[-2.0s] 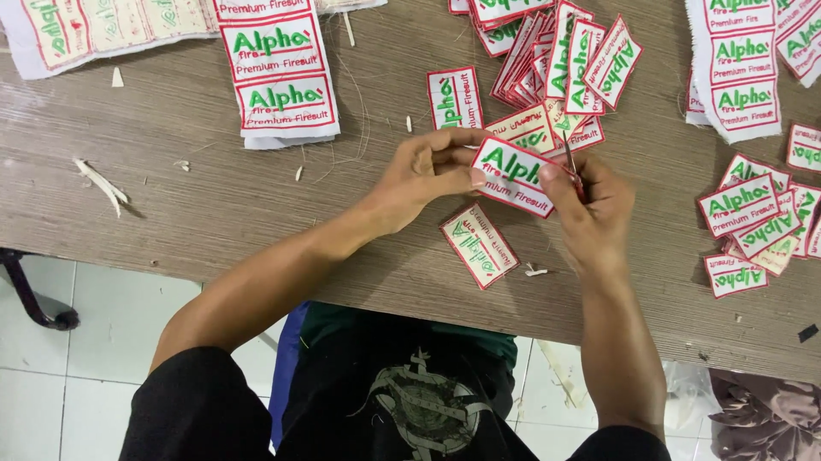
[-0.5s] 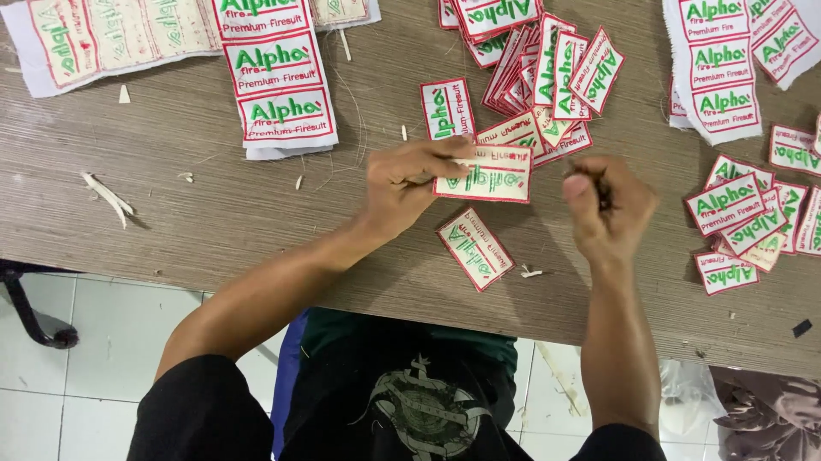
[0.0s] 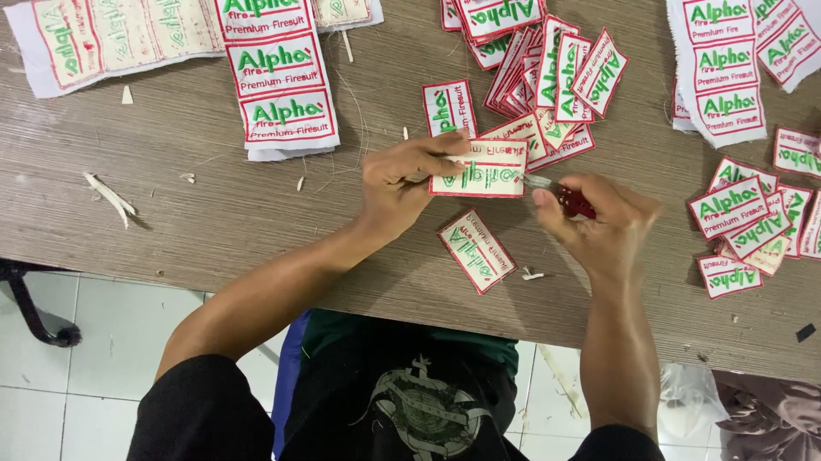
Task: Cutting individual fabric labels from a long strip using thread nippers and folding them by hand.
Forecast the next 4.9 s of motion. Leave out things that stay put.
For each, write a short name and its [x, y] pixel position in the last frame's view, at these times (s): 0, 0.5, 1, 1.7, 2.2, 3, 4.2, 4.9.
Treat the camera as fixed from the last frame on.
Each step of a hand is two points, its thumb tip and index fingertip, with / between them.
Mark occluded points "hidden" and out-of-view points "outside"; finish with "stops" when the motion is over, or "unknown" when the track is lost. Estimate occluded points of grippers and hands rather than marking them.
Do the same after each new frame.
red-bordered Alpha fabric label: [478, 169] [479, 170] [478, 179] [470, 176] [468, 183] [472, 183] [695, 210] [695, 210]
red-bordered Alpha fabric label: [477, 251] [477, 251] [477, 251] [477, 251] [477, 251] [477, 251] [477, 267] [475, 274]
red-handled thread nippers: [564, 196] [590, 196] [622, 162] [582, 189] [545, 198] [553, 194] [686, 274] [530, 295]
left hand: [458, 167]/[464, 160] [458, 164]/[471, 165] [463, 176]/[468, 179] [489, 184]/[477, 156] [500, 194]/[467, 174] [495, 202]/[475, 177] [449, 305]/[486, 263] [456, 295]/[459, 304]
right hand: [539, 187]/[560, 190] [565, 186]/[574, 188] [604, 149]/[570, 166] [569, 171]/[555, 169] [520, 194]/[539, 187] [514, 201]/[541, 168] [663, 259]/[642, 257] [500, 285]/[500, 291]

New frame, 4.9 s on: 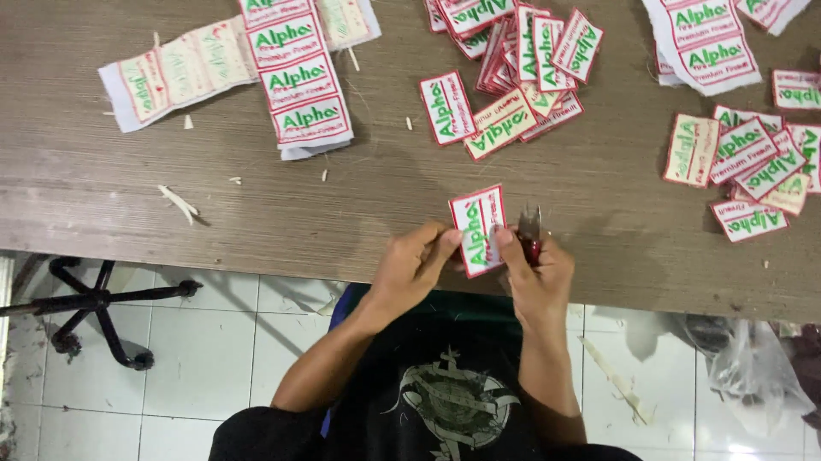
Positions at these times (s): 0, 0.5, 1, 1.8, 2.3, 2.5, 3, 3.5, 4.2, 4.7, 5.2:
red-bordered Alpha fabric label: [480, 230] [467, 285] [473, 317] [468, 300] [473, 306] [493, 297] [477, 294] [470, 303] [482, 293] [482, 288] [482, 299]
red-handled thread nippers: [530, 238] [535, 294] [521, 306] [524, 298] [523, 310] [544, 298] [523, 313] [527, 313] [523, 303] [523, 299] [519, 310]
left hand: [456, 236]/[462, 248] [453, 263]/[468, 264] [466, 303]/[475, 284] [468, 284]/[478, 266] [475, 276]/[474, 258] [390, 224]/[399, 207] [456, 278]/[467, 265] [454, 284]/[466, 270] [463, 293]/[466, 271] [470, 296]/[475, 250] [466, 287]/[471, 259]
right hand: [501, 233]/[502, 240] [526, 285]/[525, 274] [504, 304]/[526, 291] [504, 289]/[525, 281] [491, 296]/[497, 302] [510, 288]/[515, 298] [502, 314]/[529, 303] [507, 303]/[530, 299] [505, 294]/[532, 294] [503, 288]/[527, 287] [499, 298]/[525, 299]

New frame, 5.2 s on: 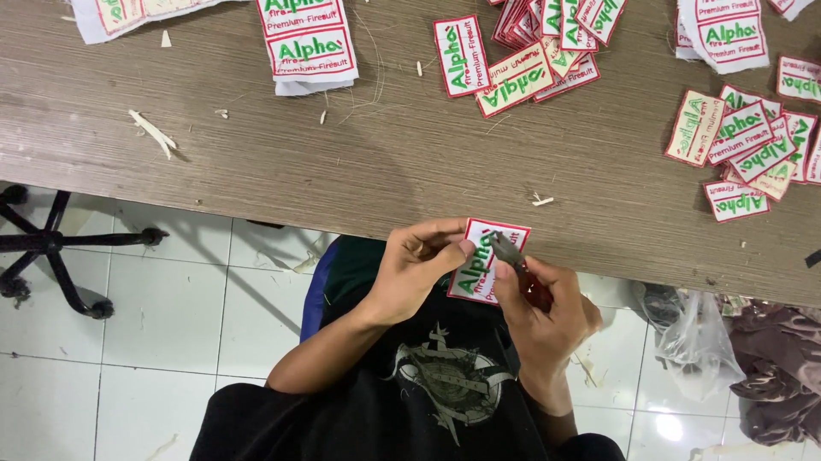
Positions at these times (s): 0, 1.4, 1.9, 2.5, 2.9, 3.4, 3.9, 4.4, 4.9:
red-handled thread nippers: [523, 274] [546, 264] [519, 271] [522, 275] [518, 274] [525, 274] [536, 276] [545, 272] [554, 269]
left hand: [475, 247]/[482, 220] [477, 240]/[480, 222] [473, 243]/[478, 241] [483, 243]/[485, 232] [482, 244]/[484, 233] [489, 244]/[489, 225] [488, 243]/[491, 231] [483, 245]/[486, 238] [478, 253]/[485, 241]
right hand: [504, 261]/[530, 264] [534, 259]/[554, 261] [499, 268]/[525, 264] [499, 263]/[530, 260] [501, 261]/[523, 261] [502, 260]/[534, 266] [509, 264]/[533, 260] [534, 260]/[540, 255] [538, 249]/[539, 231]

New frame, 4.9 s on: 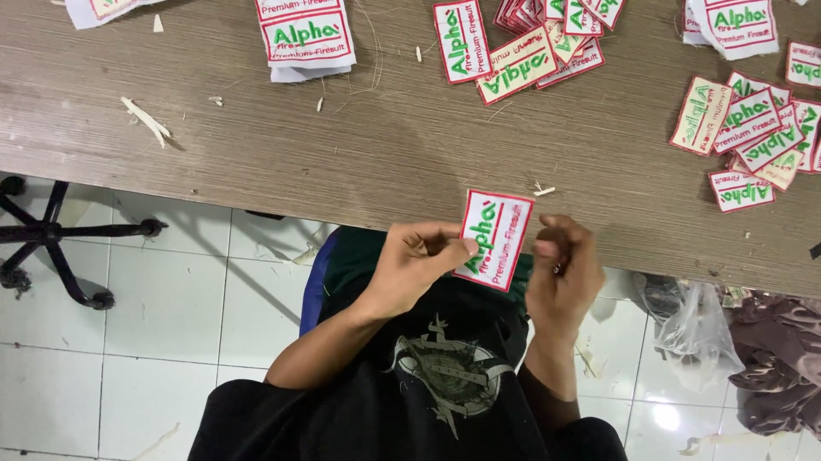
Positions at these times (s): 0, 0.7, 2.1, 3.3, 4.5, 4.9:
red-bordered Alpha fabric label: [493, 239] [499, 241] [509, 249] [531, 214] [532, 215] [505, 202]
red-handled thread nippers: [558, 260] [534, 268] [555, 241] [608, 205] [585, 244] [560, 270]
left hand: [481, 243]/[488, 231] [478, 247]/[486, 221] [489, 256]/[495, 230] [461, 209]/[472, 182] [485, 259]/[482, 212] [466, 218]/[467, 198]
right hand: [542, 240]/[543, 221] [513, 261]/[540, 251] [508, 227]/[516, 228] [584, 186]/[578, 195] [574, 217]/[574, 225] [538, 267]/[579, 247]

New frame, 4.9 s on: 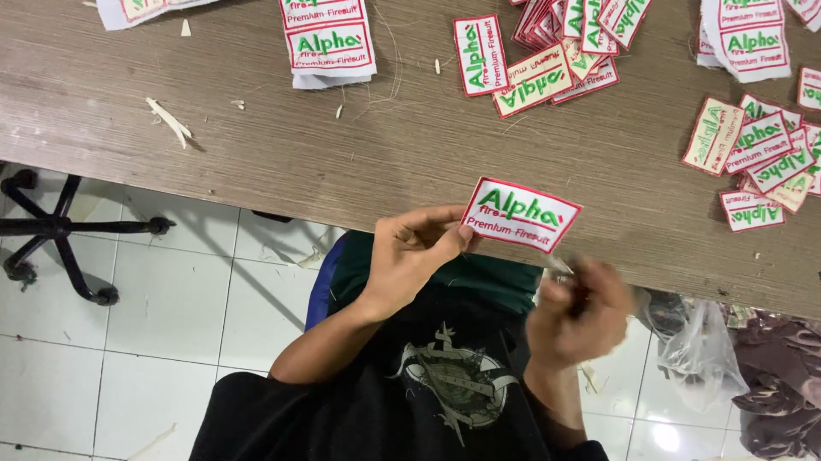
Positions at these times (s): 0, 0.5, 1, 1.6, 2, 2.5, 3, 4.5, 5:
red-bordered Alpha fabric label: [521, 215] [518, 226] [511, 226] [513, 230] [510, 225] [509, 235] [497, 204] [496, 220] [479, 223]
red-handled thread nippers: [572, 284] [522, 251] [518, 253] [520, 258] [583, 258] [582, 248] [521, 258] [534, 258] [536, 257]
left hand: [482, 229]/[483, 210] [484, 239]/[490, 217] [474, 244]/[471, 197] [468, 240]/[460, 192] [463, 237]/[460, 196] [483, 253]/[485, 234] [483, 231]/[482, 220] [480, 243]/[481, 239] [491, 244]/[481, 258]
right hand: [551, 280]/[591, 263] [500, 244]/[527, 231] [497, 249]/[521, 235] [499, 250]/[521, 239] [534, 244]/[578, 230] [547, 228]/[553, 237] [505, 252]/[525, 252] [520, 246]/[526, 257] [528, 251]/[531, 248]

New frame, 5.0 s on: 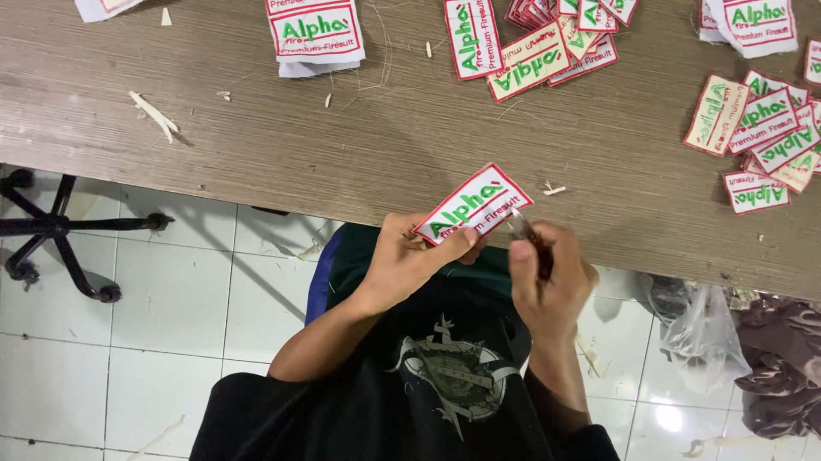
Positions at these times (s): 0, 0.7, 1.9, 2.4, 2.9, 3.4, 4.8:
red-bordered Alpha fabric label: [473, 211] [474, 217] [472, 213] [476, 216] [483, 223] [526, 202] [465, 215]
red-handled thread nippers: [534, 245] [523, 246] [527, 252] [538, 252] [567, 229] [616, 224] [515, 267]
left hand: [486, 233]/[476, 248] [478, 243]/[472, 257] [481, 239]/[478, 255] [484, 239]/[483, 250] [481, 264]/[459, 161] [353, 149]/[408, 148] [463, 215]/[474, 185]
right hand: [525, 239]/[528, 236] [505, 241]/[526, 235] [504, 251]/[527, 247] [519, 240]/[528, 247] [533, 217]/[533, 218] [582, 214]/[571, 217] [492, 277]/[511, 245]

